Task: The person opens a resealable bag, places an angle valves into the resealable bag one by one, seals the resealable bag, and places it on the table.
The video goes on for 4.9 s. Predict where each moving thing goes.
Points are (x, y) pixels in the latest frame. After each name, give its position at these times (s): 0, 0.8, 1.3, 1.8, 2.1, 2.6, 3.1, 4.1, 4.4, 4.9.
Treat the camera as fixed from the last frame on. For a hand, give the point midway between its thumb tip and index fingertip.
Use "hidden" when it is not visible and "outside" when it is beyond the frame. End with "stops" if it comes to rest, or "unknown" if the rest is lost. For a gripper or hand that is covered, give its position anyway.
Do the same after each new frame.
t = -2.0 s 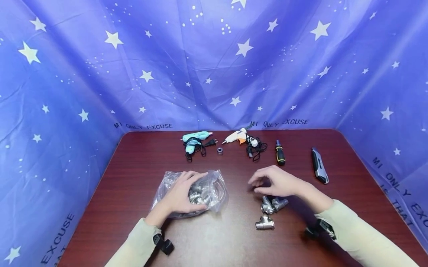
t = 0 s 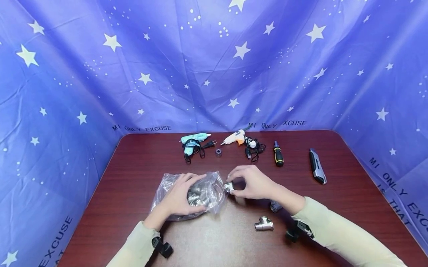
chrome angle valve: (229, 188) (215, 191) (212, 188) (210, 191) hidden hidden hidden hidden hidden hidden
chrome angle valve: (276, 206) (276, 206) (276, 206) (276, 206) (276, 206) (276, 206) (277, 203) (272, 196) (264, 188) (246, 183)
right hand: (231, 188) (214, 193) (210, 193) (209, 196) (214, 189) (251, 186) (279, 203) (278, 198) (272, 190) (251, 185)

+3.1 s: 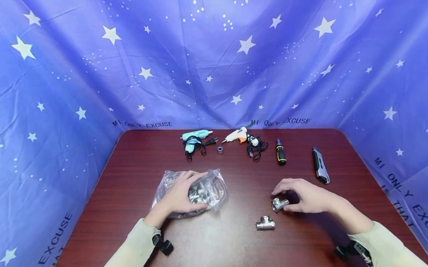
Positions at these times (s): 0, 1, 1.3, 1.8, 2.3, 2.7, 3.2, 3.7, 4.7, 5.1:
chrome angle valve: (280, 204) (275, 197) (268, 189) (249, 183) (222, 186) (216, 184) (215, 186) hidden hidden hidden
right hand: (281, 203) (281, 198) (275, 189) (253, 185) (226, 187) (219, 186) (216, 190) (217, 188) (233, 187) (260, 209)

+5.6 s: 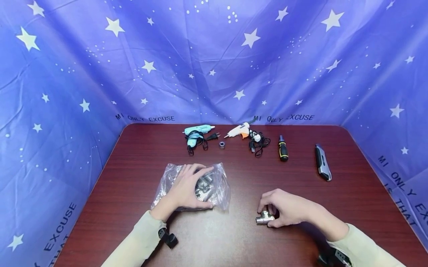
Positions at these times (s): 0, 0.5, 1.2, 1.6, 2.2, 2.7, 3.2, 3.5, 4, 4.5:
clear resealable plastic bag: (195, 186) (194, 187) (194, 186) (194, 186) (194, 186) (195, 187) (197, 188) (198, 189) (198, 189) (209, 177)
chrome angle valve: (265, 219) (250, 198) (225, 191) (220, 190) (219, 191) hidden hidden hidden hidden hidden
left hand: (216, 187) (216, 187) (215, 183) (215, 184) (216, 183) (216, 184) (221, 163) (223, 166) (222, 162) (212, 143)
right hand: (267, 221) (251, 199) (224, 192) (222, 196) (220, 200) (224, 193) (233, 200) (228, 209) (232, 207) (250, 181)

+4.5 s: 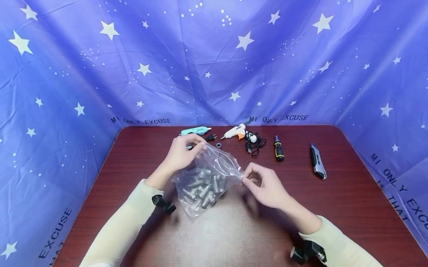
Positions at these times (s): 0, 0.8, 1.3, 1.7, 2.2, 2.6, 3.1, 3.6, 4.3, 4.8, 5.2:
clear resealable plastic bag: (207, 178) (229, 165) (229, 168) (229, 168) (226, 172) (226, 174) (226, 174) (226, 173) (227, 174) stops
left hand: (209, 144) (200, 147) (203, 150) (208, 150) (212, 150) (214, 152) (215, 153) (214, 153) (217, 154) stops
right hand: (247, 181) (269, 146) (269, 147) (263, 144) (222, 152) (220, 153) (222, 154) (223, 151) (225, 153) (228, 154) (236, 154)

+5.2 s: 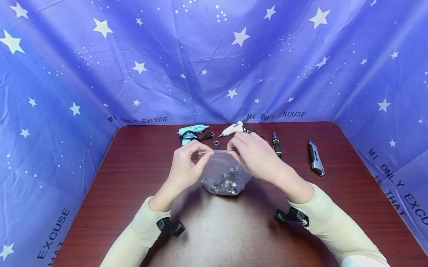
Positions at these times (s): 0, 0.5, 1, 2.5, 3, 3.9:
left hand: (216, 152) (215, 152) (216, 152) (213, 153) (212, 151) (224, 178)
right hand: (233, 152) (238, 152) (244, 153) (262, 152) (264, 151) (244, 175)

